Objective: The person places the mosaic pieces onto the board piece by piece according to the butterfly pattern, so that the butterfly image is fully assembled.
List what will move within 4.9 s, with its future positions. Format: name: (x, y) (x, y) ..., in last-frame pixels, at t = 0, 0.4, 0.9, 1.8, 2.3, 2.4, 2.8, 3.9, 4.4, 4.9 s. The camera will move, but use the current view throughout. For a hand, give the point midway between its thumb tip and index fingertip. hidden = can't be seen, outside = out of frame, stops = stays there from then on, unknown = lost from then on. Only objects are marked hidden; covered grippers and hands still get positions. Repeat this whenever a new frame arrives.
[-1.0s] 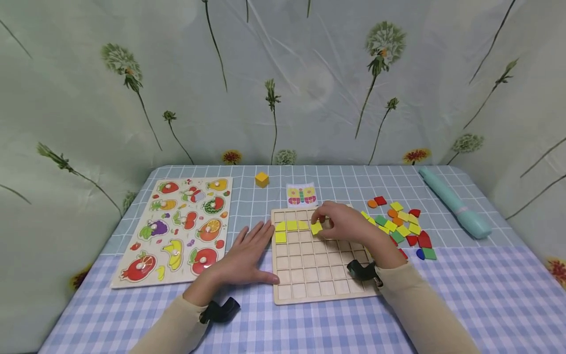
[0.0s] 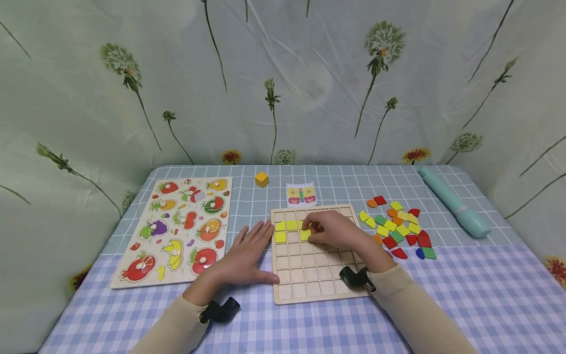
orange round tile: (371, 204) (371, 204) (371, 204) (371, 204) (371, 204) (371, 204) (372, 203) (367, 201) (360, 199) (354, 202)
right hand: (303, 237) (302, 237) (314, 222) (356, 196) (367, 200) (368, 201) (369, 203) (366, 197) (358, 199) (352, 202)

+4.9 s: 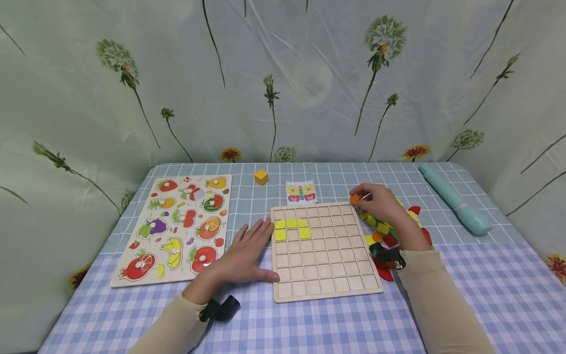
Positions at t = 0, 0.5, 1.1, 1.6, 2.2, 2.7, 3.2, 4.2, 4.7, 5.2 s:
orange round tile: (355, 200) (348, 200) (324, 212) (301, 229) (295, 233) stops
right hand: (352, 200) (344, 202) (320, 215) (298, 230) (292, 235) (293, 231) (313, 217) (358, 209) (363, 213) (362, 214)

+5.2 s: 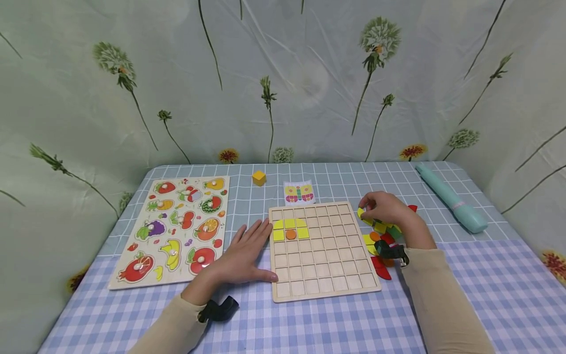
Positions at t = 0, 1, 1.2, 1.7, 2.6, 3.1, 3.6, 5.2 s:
yellow quarter-circle tile: (361, 212) (357, 211) (355, 209) (347, 207) (326, 215) (320, 222) (305, 232) (282, 250)
right hand: (359, 213) (355, 211) (354, 209) (345, 207) (324, 219) (317, 225) (302, 235) (279, 255)

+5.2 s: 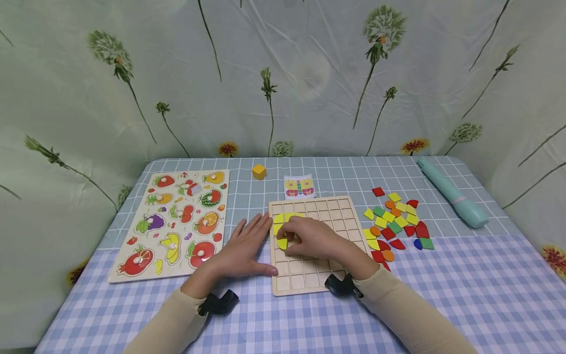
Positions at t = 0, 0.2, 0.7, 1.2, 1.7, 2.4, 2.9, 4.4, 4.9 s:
right hand: (279, 249) (279, 247) (280, 245) (278, 244) (299, 225) (356, 192) (380, 190) (390, 194) (392, 198)

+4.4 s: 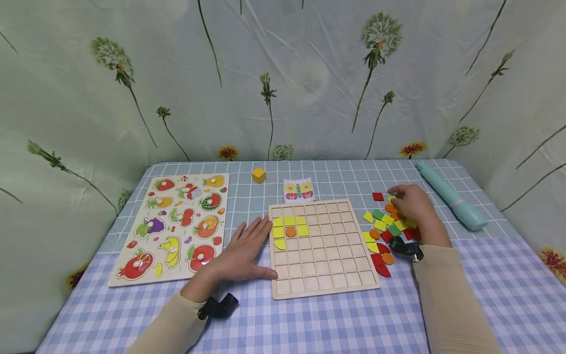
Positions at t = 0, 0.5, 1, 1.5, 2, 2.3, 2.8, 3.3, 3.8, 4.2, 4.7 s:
yellow square tile: (391, 201) (392, 200) (390, 198) (375, 194) (350, 198) (338, 203) (323, 214) (305, 230) (296, 240) (292, 243) (292, 243)
right hand: (389, 197) (391, 201) (390, 198) (373, 192) (347, 201) (336, 204) (320, 213) (303, 229) (294, 239) (289, 243) (294, 237)

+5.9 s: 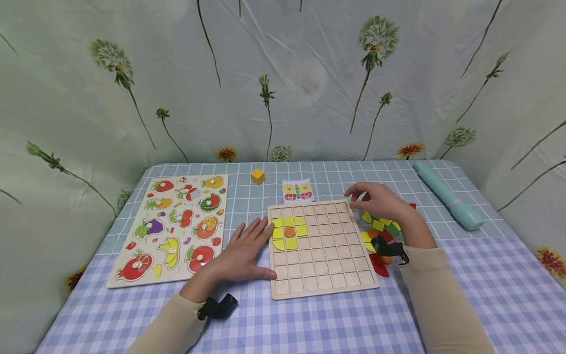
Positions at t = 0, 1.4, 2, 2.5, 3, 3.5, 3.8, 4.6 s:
yellow square tile: hidden (385, 219) (383, 215) (364, 214) (343, 218) (327, 225) (317, 231) (304, 241)
right hand: (346, 203) (383, 222) (379, 216) (362, 215) (342, 220) (325, 227) (316, 233) (305, 243)

